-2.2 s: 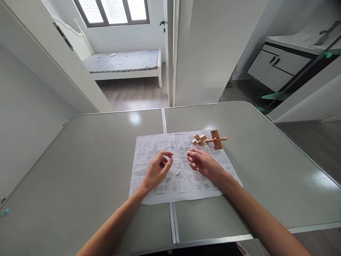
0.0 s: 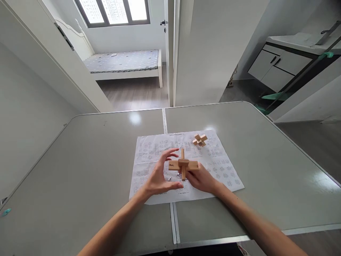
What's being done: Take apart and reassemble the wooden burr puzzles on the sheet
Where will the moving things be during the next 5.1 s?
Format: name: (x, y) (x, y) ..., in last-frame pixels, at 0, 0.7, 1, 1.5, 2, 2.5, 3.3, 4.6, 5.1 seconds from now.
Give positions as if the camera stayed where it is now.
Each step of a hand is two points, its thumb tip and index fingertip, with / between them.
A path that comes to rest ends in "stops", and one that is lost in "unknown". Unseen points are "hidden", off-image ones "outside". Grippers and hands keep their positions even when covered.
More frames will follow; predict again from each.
dark wooden slotted slat: hidden hidden hidden (181, 164) (182, 159) (182, 157) (178, 163) (148, 146) (149, 147)
dark wooden notched slat: (182, 166) (178, 170) (175, 166) (173, 166) (173, 160) (173, 157) (175, 151) stops
dark wooden slat with closed slot: (183, 164) (178, 170) (176, 167) (177, 167) (178, 162) (178, 161) (181, 154) (181, 156) (181, 159)
left hand: (185, 186)/(179, 152) (187, 192)/(181, 158) (183, 181)/(177, 156) (184, 182)/(176, 155) (183, 177)/(176, 152) (181, 174)/(173, 162) (174, 163)/(170, 165) (147, 147)/(146, 147) (146, 146)/(144, 148)
right hand: (181, 171)/(182, 178) (179, 175)/(184, 185) (178, 173)/(183, 181) (184, 162)/(183, 173) (185, 160)/(184, 170) (185, 160)/(186, 170) (185, 157)/(187, 167) stops

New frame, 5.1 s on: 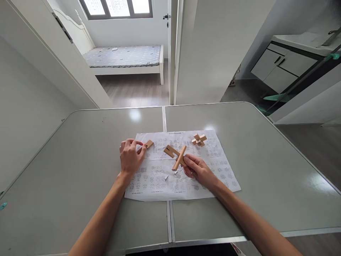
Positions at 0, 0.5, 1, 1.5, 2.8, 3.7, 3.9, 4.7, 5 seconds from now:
dark wooden slotted slat: (147, 146) (139, 141) stops
dark wooden notched slat: (174, 153) (171, 162) (166, 159) (156, 153) (143, 150) stops
dark wooden slat with closed slot: (179, 159) (174, 166) (168, 162) (167, 153) (154, 154) (152, 157) (149, 157) (146, 152) (146, 152)
left hand: (144, 145)/(142, 146) (164, 155)/(165, 163) (157, 148)/(158, 159) (142, 140)/(144, 151) (137, 140)/(136, 145) (131, 138)/(130, 141) (131, 139)/(130, 141) (128, 137)/(127, 139) (126, 137)/(125, 140)
right hand: (185, 159)/(187, 168) (178, 164)/(183, 173) (170, 164)/(164, 154) (166, 145)/(163, 144) (152, 146)/(157, 157) (152, 144)/(154, 160) (149, 145)/(153, 158) (203, 146)/(203, 153) (202, 143)/(202, 150)

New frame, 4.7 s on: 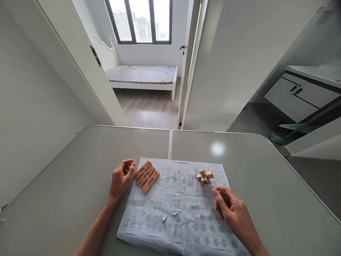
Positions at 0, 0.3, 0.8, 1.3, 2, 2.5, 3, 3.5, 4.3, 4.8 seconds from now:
pale notched wooden block: hidden hidden hidden hidden hidden (191, 179) (181, 185) (179, 193) (190, 205) (193, 204)
pale notched wooden block: (205, 176) (205, 176) (205, 176) (205, 176) (196, 177) (188, 187) (185, 192) (187, 199) (193, 206) (193, 206)
left hand: (135, 164)/(134, 164) (133, 164)/(132, 164) (133, 163)/(133, 164) (135, 163)/(133, 164) (156, 170)/(154, 170) (191, 196)/(194, 179) (185, 202)/(191, 186) (183, 214)/(192, 193) (195, 225)/(196, 197) (195, 224)/(198, 197)
right hand: (214, 192)/(213, 196) (212, 186)/(212, 192) (207, 178)/(197, 184) (207, 177)/(199, 182) (197, 181)/(193, 190) (188, 194)/(191, 204) (184, 196)/(177, 205) (181, 202)/(184, 220) (193, 209)/(198, 215) (194, 210)/(196, 214)

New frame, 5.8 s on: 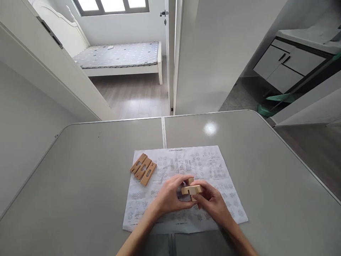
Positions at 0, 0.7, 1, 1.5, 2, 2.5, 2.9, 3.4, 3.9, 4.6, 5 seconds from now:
pale notched wooden block: (191, 189) (187, 183) (190, 182) (190, 182) (190, 182) (190, 182) (190, 182) (190, 182) (190, 182) (189, 185) (163, 191)
pale notched wooden block: (191, 190) (198, 191) (196, 199) (188, 195) (187, 196) (177, 188) (175, 183) (177, 184) (178, 184) (181, 187) (156, 194)
pale notched wooden block: (193, 190) (203, 186) (200, 193) (194, 194) (192, 194) (192, 192) (197, 182) (193, 182) (192, 182) (190, 183) (166, 188)
left hand: (195, 202)/(195, 180) (187, 191)/(187, 173) (200, 214)/(194, 195) (193, 200)/(192, 211) (189, 204)/(182, 217) (180, 195)/(175, 210) (177, 190)/(172, 201) (182, 193)/(174, 199) (183, 195)/(179, 177) (190, 193)/(189, 177) (167, 196)/(162, 181)
right hand: (194, 194)/(190, 189) (203, 191)/(201, 193) (201, 198)/(198, 195) (197, 205)/(198, 213) (196, 202)/(193, 202) (197, 201)/(194, 205) (201, 189)/(198, 182) (196, 189)/(195, 184) (195, 190)/(194, 184) stops

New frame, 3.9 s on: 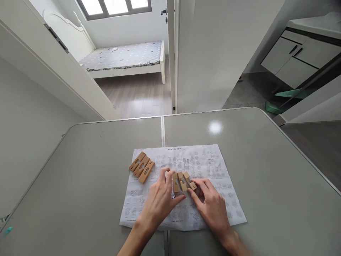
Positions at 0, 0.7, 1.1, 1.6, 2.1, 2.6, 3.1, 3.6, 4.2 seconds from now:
pale notched wooden block: (182, 181) (182, 184) (157, 189) (131, 188) (134, 183) stops
pale notched wooden block: (175, 183) (178, 186) (153, 192) (128, 192) (130, 186) stops
pale notched wooden block: (190, 181) (188, 182) (163, 186) (136, 182) (138, 178) stops
left hand: (179, 194)/(176, 176) (187, 192)/(186, 176) (163, 194)/(158, 179) (137, 188)/(129, 179) (136, 184)/(126, 176) (118, 164)/(118, 163) (121, 168)/(122, 169) stops
right hand: (191, 189)/(191, 183) (195, 191)/(188, 183) (193, 189)/(190, 185) (193, 189)/(190, 187) (192, 189)/(191, 188) (193, 187)/(191, 185) (190, 176)/(187, 177) stops

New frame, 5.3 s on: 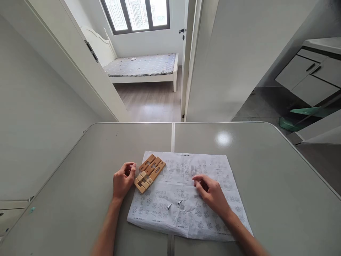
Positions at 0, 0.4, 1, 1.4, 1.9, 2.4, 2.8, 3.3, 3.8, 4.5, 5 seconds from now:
dark wooden slotted slat: (147, 163) (147, 163) (147, 163) (147, 163) (147, 163) (147, 163) (147, 163) (147, 163) (147, 163) (150, 159) (169, 165)
dark wooden notched slat: (152, 166) (152, 166) (152, 166) (152, 166) (152, 166) (152, 166) (152, 166) (152, 166) (152, 166) (153, 164) (171, 170)
dark wooden slat with closed slot: (157, 171) (157, 171) (157, 171) (157, 171) (157, 171) (157, 171) (157, 171) (157, 171) (157, 171) (157, 169) (175, 177)
left hand: (136, 166)/(135, 167) (136, 165)/(135, 167) (136, 166)/(136, 167) (136, 165)/(136, 167) (136, 165)/(136, 167) (136, 165)/(136, 167) (137, 165)/(136, 167) (136, 165)/(136, 167) (137, 165)/(136, 166) (155, 173)/(150, 157) (171, 181)/(170, 162)

